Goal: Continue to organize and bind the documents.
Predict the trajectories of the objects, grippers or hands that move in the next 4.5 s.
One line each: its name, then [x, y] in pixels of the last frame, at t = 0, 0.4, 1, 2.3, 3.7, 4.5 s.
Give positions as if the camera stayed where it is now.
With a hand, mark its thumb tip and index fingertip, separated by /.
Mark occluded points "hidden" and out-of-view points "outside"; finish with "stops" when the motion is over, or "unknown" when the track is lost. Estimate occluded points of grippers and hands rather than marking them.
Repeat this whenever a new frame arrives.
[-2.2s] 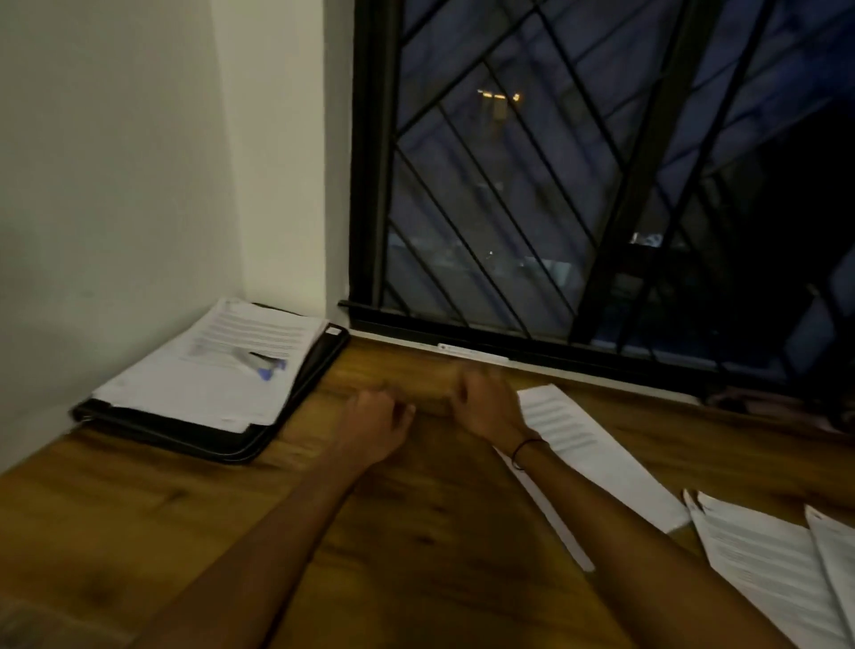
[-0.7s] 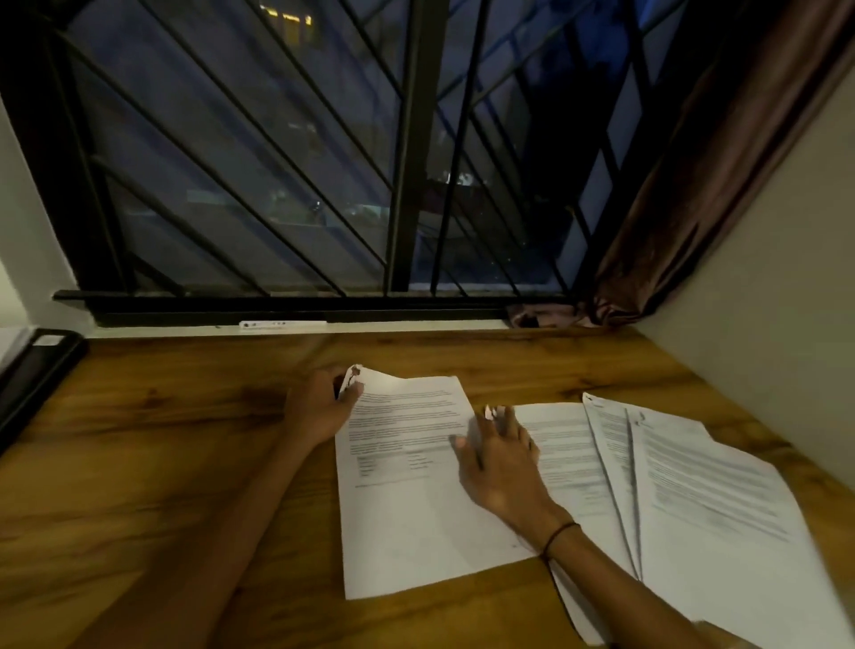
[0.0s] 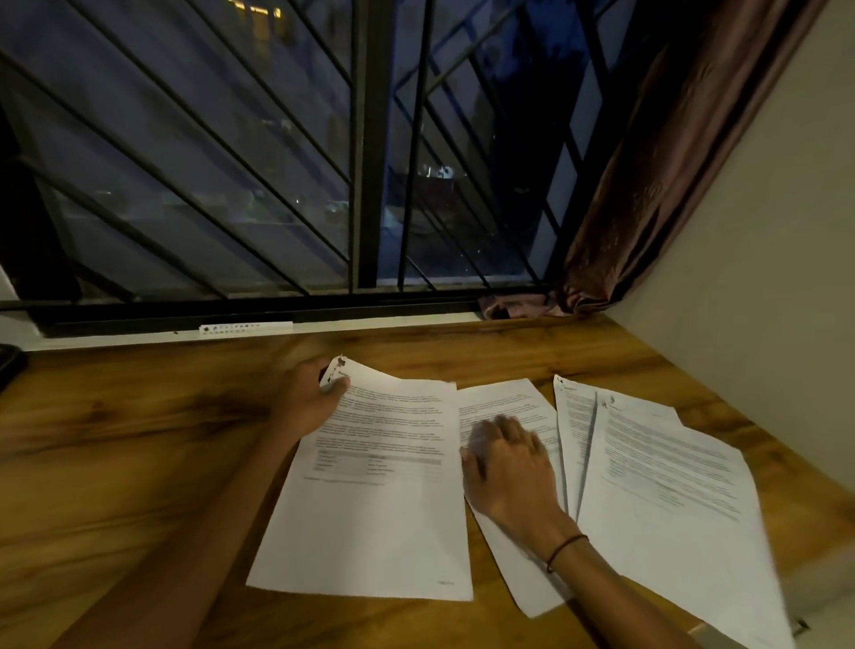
white printed document: [374, 482] [356, 469] [357, 470] hidden hidden hidden
white printed document: [518, 488] [508, 481] [517, 468] [391, 458] [478, 443] [477, 440]
white printed document: [675, 508] [675, 508] [675, 508] [675, 508] [690, 498] [677, 506]
left hand: [347, 375]/[343, 370] [309, 372]/[306, 367] [314, 372]/[314, 366] [367, 373]/[359, 350] [424, 367]/[419, 360] [425, 365]/[420, 356]
right hand: [462, 450]/[475, 433] [456, 441]/[489, 416] [454, 442]/[471, 414] [412, 437]/[425, 418] [542, 442]/[551, 421] [567, 423]/[578, 401]

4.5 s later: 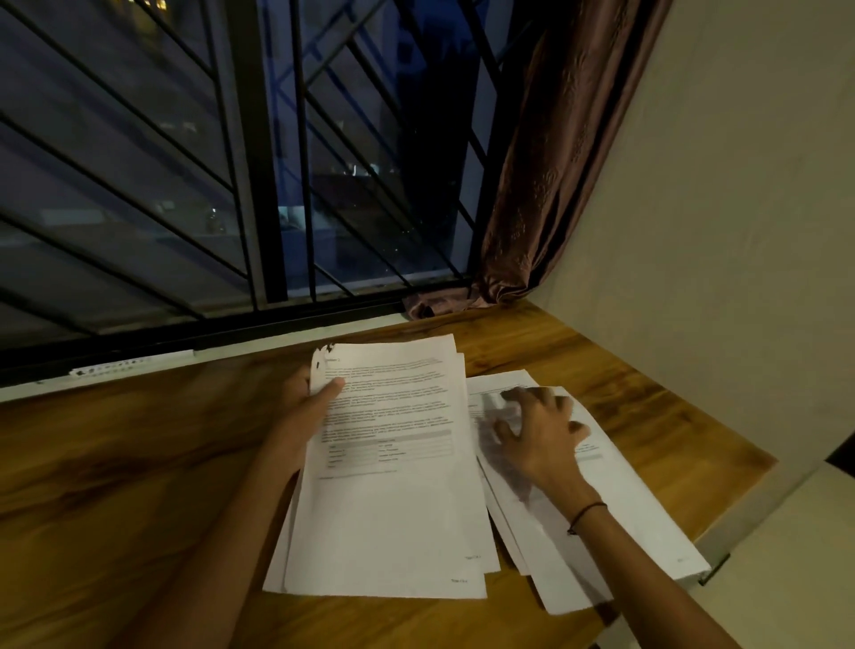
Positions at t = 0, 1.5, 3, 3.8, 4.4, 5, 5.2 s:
white printed document: [390, 462] [333, 455] [376, 472] [418, 310] [412, 341] [404, 388] [406, 395]
white printed document: [598, 488] [550, 438] hidden hidden hidden hidden hidden
white printed document: [528, 522] [528, 522] [528, 522] [528, 522] [528, 522] [597, 450] [570, 457]
left hand: [341, 381]/[335, 372] [276, 389]/[281, 378] [299, 396]/[295, 385] [382, 289]/[373, 275] [377, 343]/[372, 332] [372, 391]/[371, 380] [375, 396]/[373, 383]
right hand: [493, 419]/[502, 395] [592, 368]/[594, 362] [419, 406]/[417, 418] [459, 317]/[465, 294] [471, 334]/[454, 337] [579, 411]/[619, 399] [580, 408]/[591, 403]

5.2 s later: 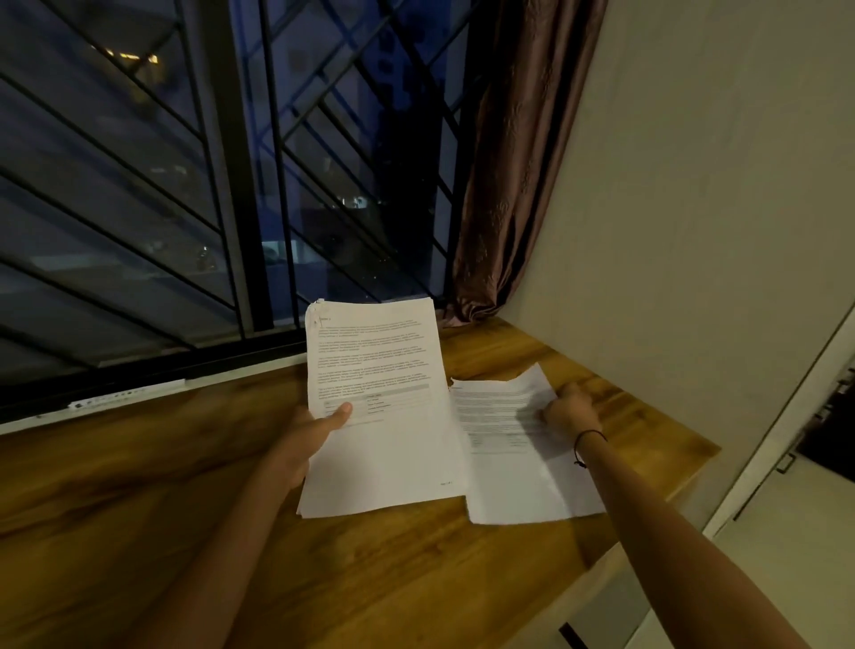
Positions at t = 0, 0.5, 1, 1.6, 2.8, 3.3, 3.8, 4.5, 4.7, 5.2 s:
white printed document: [381, 405] [391, 410] [373, 359] [304, 367] [202, 399] [183, 409] [176, 389] [160, 409] [130, 447] [30, 519]
white printed document: [521, 448] [472, 437] hidden hidden hidden hidden hidden hidden hidden hidden
left hand: [352, 408]/[350, 397] [354, 400]/[347, 401] [346, 359]/[331, 341] [271, 333]/[268, 316] [105, 361]/[85, 365] [69, 410]/[65, 400] [64, 403]/[54, 393] [30, 425]/[32, 417] outside outside
right hand: [543, 411]/[554, 406] [454, 381]/[447, 378] [402, 356]/[403, 336] [330, 348]/[345, 323] [293, 359]/[312, 334] [251, 393]/[262, 367] [241, 398]/[263, 376] [233, 416]/[246, 394] [211, 435]/[216, 408] [110, 497]/[137, 448]

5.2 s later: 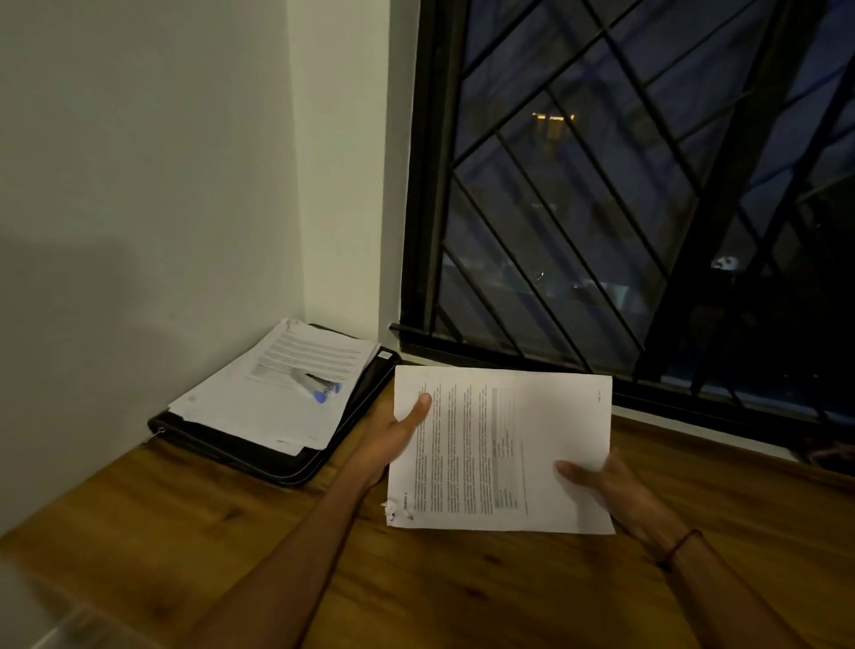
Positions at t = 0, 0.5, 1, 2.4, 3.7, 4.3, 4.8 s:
white printed document: [501, 450] [481, 463] [455, 482] [452, 489] [455, 493] [462, 486] [463, 473]
small blue and silver stapler: [315, 385] [315, 385] [315, 385] [390, 363] hidden [424, 352] [478, 391]
left hand: [427, 394]/[430, 396] [423, 405]/[423, 417] [406, 409]/[403, 425] [403, 410]/[406, 419] [413, 410]/[410, 408] [409, 410]/[411, 414] [408, 417]/[409, 419]
right hand: [551, 468]/[559, 438] [543, 394]/[557, 381] [354, 341]/[366, 340] [401, 330]/[400, 335] [406, 338]/[394, 356] [409, 324]/[414, 336] [445, 406]/[462, 402]

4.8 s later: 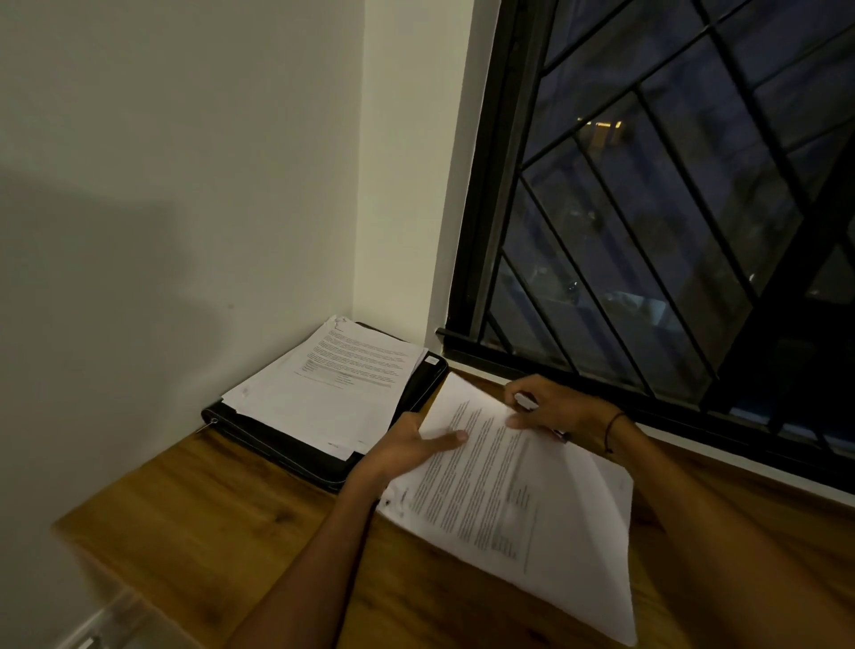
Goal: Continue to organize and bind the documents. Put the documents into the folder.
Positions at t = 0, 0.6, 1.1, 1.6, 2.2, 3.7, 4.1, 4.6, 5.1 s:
white printed document: [518, 498] [440, 410] [362, 367] [348, 390] [390, 412] outside outside outside outside
stack of printed papers: [330, 385] [330, 385] [330, 385] [330, 385] [375, 477] outside outside outside outside
small blue and silver stapler: [537, 409] [520, 414] [440, 382] [412, 397] [467, 439] hidden outside outside hidden
black zippered folder: [327, 423] [327, 423] [327, 423] [327, 423] [374, 460] outside outside stops
left hand: [464, 432]/[461, 433] [394, 396]/[404, 383] [316, 323]/[306, 328] [313, 363]/[286, 354] [367, 386]/[308, 377] [586, 551]/[544, 515] [582, 531]/[573, 529] [645, 541]/[635, 501] outside
right hand: [501, 423]/[518, 420] [496, 391]/[507, 398] [426, 373]/[423, 372] [414, 383]/[409, 378] [454, 429]/[452, 428] outside [737, 631]/outside outside outside

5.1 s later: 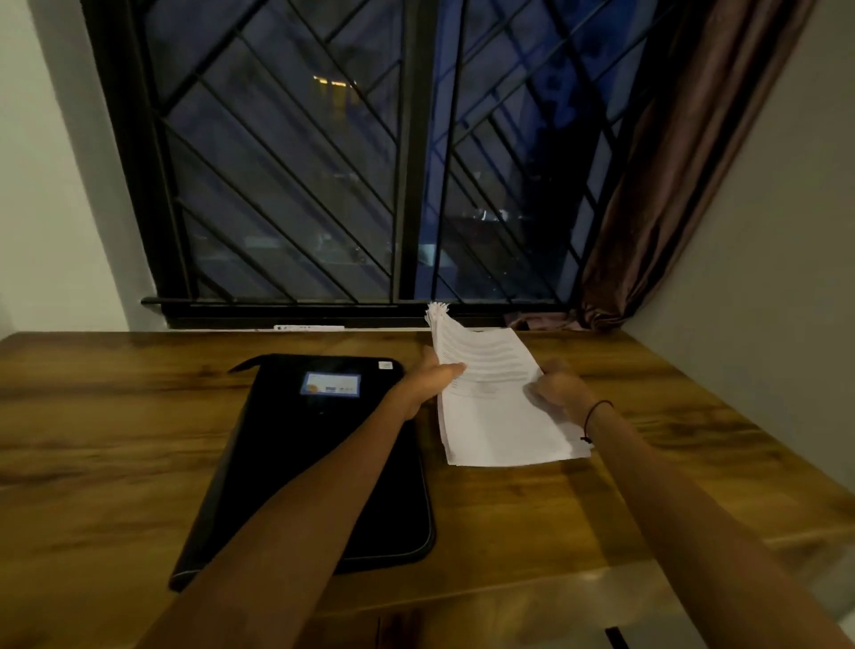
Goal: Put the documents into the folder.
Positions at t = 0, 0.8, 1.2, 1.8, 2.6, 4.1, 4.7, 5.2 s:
white printed document: [497, 395] [517, 401] stops
stack of printed papers: [494, 405] [514, 409] stops
black zippered folder: [318, 452] [328, 464] [334, 454] [327, 465] [323, 463] [260, 410] [270, 424] [276, 418]
left hand: [470, 368]/[454, 354] [326, 458]/[326, 433] [283, 456]/[307, 439] [283, 452]/[304, 437] [284, 460]/[305, 450] [338, 418]/[355, 383] [319, 424]/[348, 386] [332, 335]/[348, 322]
right hand: [538, 391]/[533, 390] [389, 436]/[397, 445] [218, 609]/[271, 560] [234, 605]/[240, 603] [454, 520]/[455, 525] [390, 361]/[397, 362] [350, 332]/[358, 327] [399, 291]/[395, 300]

